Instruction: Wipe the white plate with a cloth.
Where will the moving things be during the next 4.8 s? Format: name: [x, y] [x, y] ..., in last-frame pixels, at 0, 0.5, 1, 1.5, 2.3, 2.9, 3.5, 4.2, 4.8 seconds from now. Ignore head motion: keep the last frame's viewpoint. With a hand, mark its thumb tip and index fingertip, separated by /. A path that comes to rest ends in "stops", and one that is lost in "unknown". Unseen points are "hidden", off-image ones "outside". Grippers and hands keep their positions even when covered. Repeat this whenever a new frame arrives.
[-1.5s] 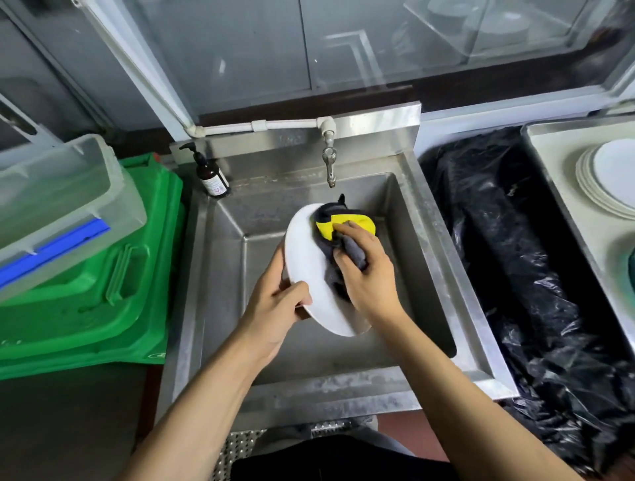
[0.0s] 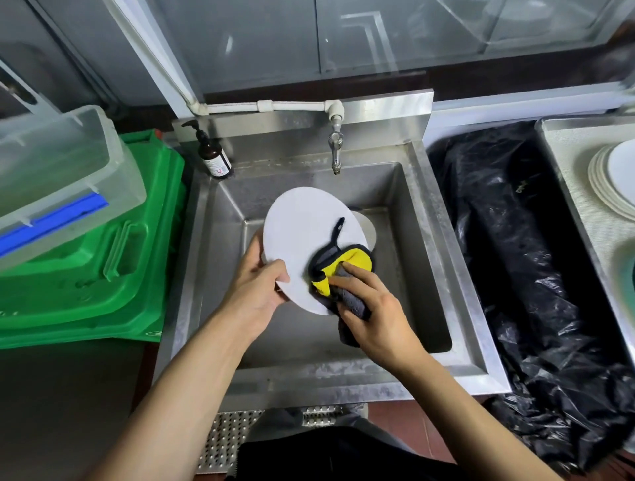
white plate: [315, 250] [335, 269] [321, 250] [320, 239] [320, 249] [302, 229] [312, 222] [324, 218] [321, 216]
yellow and gray cloth: [340, 278] [358, 232] [311, 259] [311, 244] [325, 209] [340, 224] [327, 245] [379, 263] [376, 278]
left hand: [285, 281]/[289, 227] [308, 293]/[316, 235] [295, 285]/[304, 233] [296, 272]/[306, 219] [299, 269]/[306, 212] [278, 248]/[278, 207] [280, 241]/[290, 219] [282, 225]/[284, 242] [263, 196]/[283, 199]
right hand: [343, 307]/[328, 280] [354, 234]/[354, 211] [311, 283]/[296, 258] [311, 267]/[298, 242] [319, 224]/[313, 201] [349, 236]/[335, 217] [323, 282]/[318, 249] [362, 231]/[355, 219] [368, 237]/[359, 243]

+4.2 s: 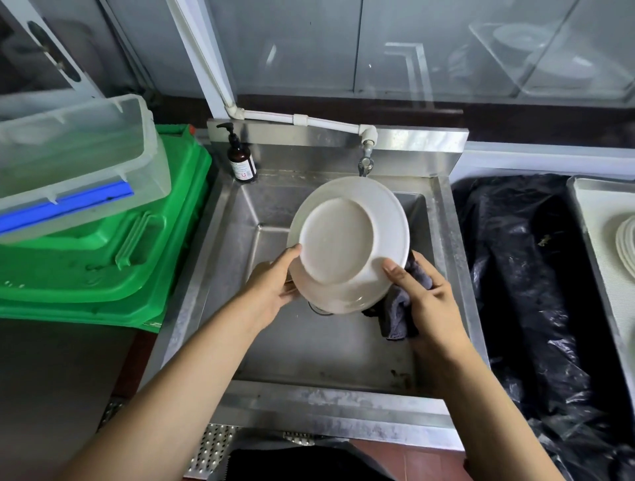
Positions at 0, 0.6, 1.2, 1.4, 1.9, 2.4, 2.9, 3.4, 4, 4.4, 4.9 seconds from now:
white plate: [347, 245] [344, 242] [340, 266] [340, 264] [342, 272] [340, 269] [337, 268] [337, 269] [332, 247] [317, 230] [331, 260]
yellow and gray cloth: [399, 303] [391, 316] [394, 253] [389, 249] [370, 226] [365, 231] [361, 219] [345, 224] [337, 248] [335, 275] [374, 263]
left hand: [303, 244]/[301, 261] [290, 214]/[309, 219] [318, 222]/[325, 231] [318, 222]/[326, 228] [328, 227]/[340, 236] [324, 225]/[337, 242] [325, 220]/[336, 241] [322, 221]/[343, 227] [313, 217]/[331, 231] [288, 191]/[298, 199] [315, 220]/[327, 230]
right hand: [386, 267]/[380, 253] [389, 272]/[378, 276] [397, 247]/[403, 233] [391, 246]/[399, 228] [374, 227]/[381, 205] [365, 232]/[372, 211] [368, 228]/[374, 207] [336, 238]/[344, 212] [330, 264]/[339, 236] [323, 306]/[332, 273] [375, 253]/[380, 238]

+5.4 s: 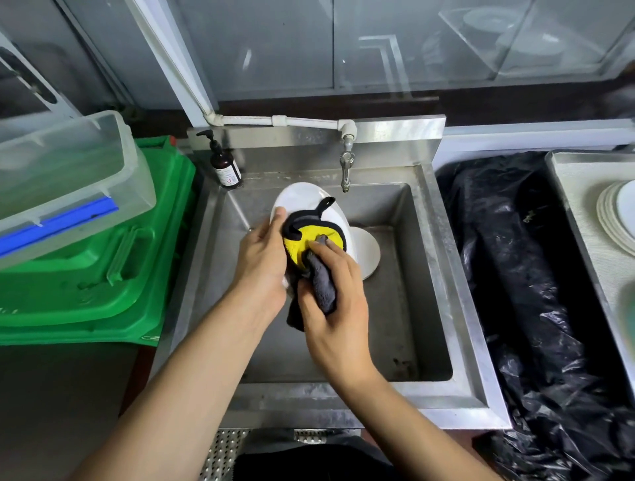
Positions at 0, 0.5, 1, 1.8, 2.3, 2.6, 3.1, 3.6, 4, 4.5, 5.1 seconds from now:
white plate: [311, 243] [319, 269] [302, 256] [306, 252] [313, 263] [304, 252] [308, 244] [297, 238] [321, 269] [335, 274] [349, 294]
yellow and gray cloth: [313, 258] [324, 212] [322, 235] [331, 225] [332, 204] [356, 255] [301, 264] [354, 290] [436, 290] [463, 302] [472, 324]
left hand: [286, 207]/[300, 219] [299, 218]/[312, 226] [279, 218]/[296, 224] [275, 213]/[286, 225] [279, 221]/[290, 229] [272, 212]/[277, 221] [271, 213]/[285, 224] [258, 208]/[266, 210] [289, 234]/[292, 235] [317, 236]/[321, 261] [354, 309]/[367, 295]
right hand: [305, 285]/[311, 251] [323, 224]/[321, 199] [316, 243]/[313, 218] [335, 229]/[334, 209] [342, 208]/[331, 195] [362, 257]/[359, 241] [297, 291]/[296, 258] [354, 296]/[356, 271] [436, 298]/[442, 284] [436, 311]/[453, 293] [382, 277]/[378, 290]

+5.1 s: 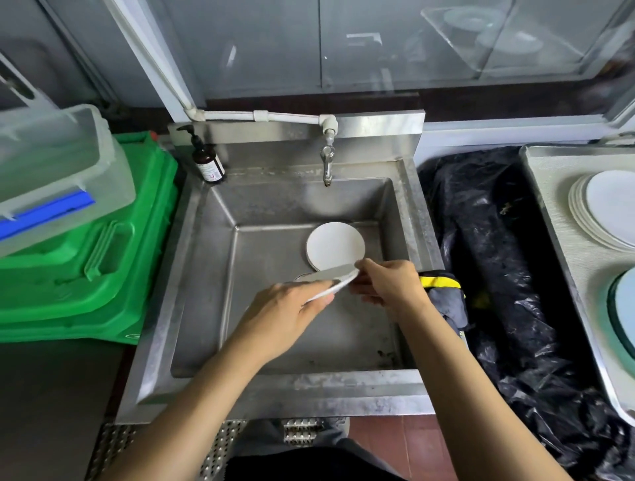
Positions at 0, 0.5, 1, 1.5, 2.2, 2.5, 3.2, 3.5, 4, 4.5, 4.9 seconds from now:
white plate: [325, 284] [310, 276] [307, 274] [335, 262] [476, 268] [581, 270] outside [631, 214] stops
left hand: [327, 296]/[340, 283] [302, 296]/[306, 278] [243, 270]/[244, 249] [263, 240]/[270, 225] [439, 229]/[458, 225] [551, 228]/[574, 224] outside outside [629, 200]/outside [569, 231]/[607, 226] [453, 257]/[484, 249]
right hand: [358, 267]/[354, 280] [366, 280]/[361, 281] [370, 272]/[363, 270] [401, 268]/[395, 261] [587, 284]/[575, 274] outside outside outside outside [606, 242]/[598, 231] [478, 255]/[470, 250]

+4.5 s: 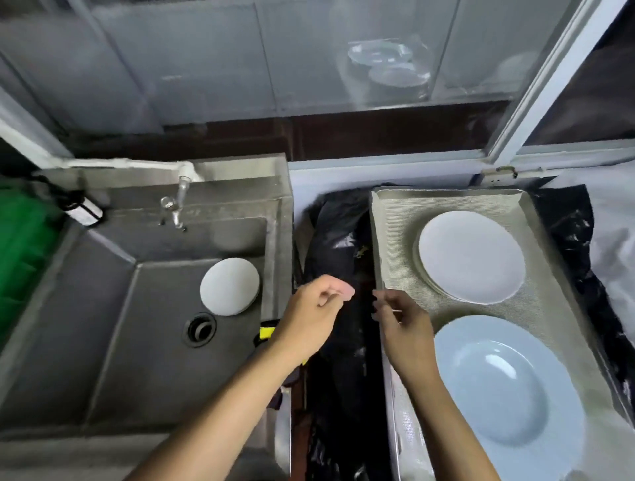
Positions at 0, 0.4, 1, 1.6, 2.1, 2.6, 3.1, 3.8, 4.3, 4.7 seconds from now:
white plate: [230, 287] [230, 287] [230, 287] [230, 287] [222, 286] [222, 287] [207, 293] [128, 346] [118, 343] [113, 337]
left hand: [334, 297]/[356, 295] [204, 330]/[219, 325] [71, 365]/[79, 360] [151, 329]/[159, 318] [197, 291]/[199, 284] [195, 291]/[202, 288] [174, 300]/[182, 291] [90, 355]/[83, 344] [72, 375]/[89, 351] [76, 378]/[99, 345]
right hand: [382, 304]/[372, 294] [247, 322]/[236, 319] [144, 365]/[128, 362] [211, 328]/[205, 324] [242, 295]/[248, 285] [247, 292]/[253, 288] [237, 298]/[241, 293] [175, 345]/[169, 350] [164, 361]/[176, 348] [194, 345]/[201, 336]

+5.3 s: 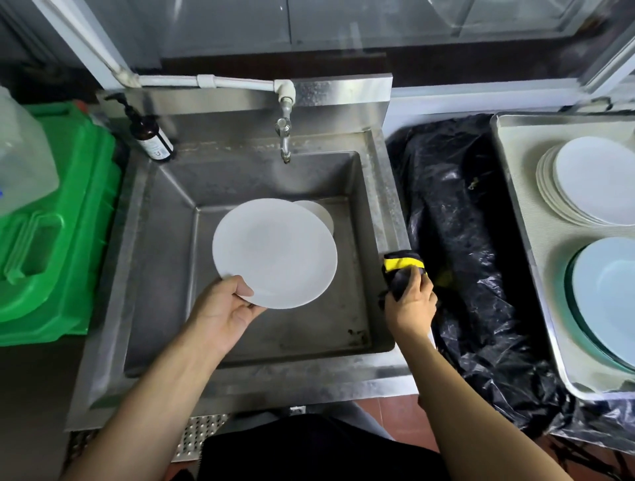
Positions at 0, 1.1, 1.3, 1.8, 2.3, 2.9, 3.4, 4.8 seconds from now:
yellow and gray cloth: [403, 276] [274, 211] [254, 206] [259, 202] [261, 197] [291, 203] [286, 208] [256, 180]
white plate: [275, 253] [245, 244] [252, 247] [256, 243] [252, 230] [242, 232] [233, 228] [243, 231]
left hand: [249, 295]/[255, 262] [225, 259]/[246, 233] [226, 259]/[248, 227] [232, 257]/[252, 224] [235, 249]/[252, 209] [226, 257]/[241, 228] [221, 255]/[235, 229] [219, 250]/[232, 194]
right hand: [389, 298]/[415, 273] [259, 226]/[272, 190] [245, 225]/[246, 188] [257, 218]/[255, 186] [254, 214]/[247, 182] [280, 211]/[277, 184] [276, 223]/[271, 196] [256, 194]/[246, 162]

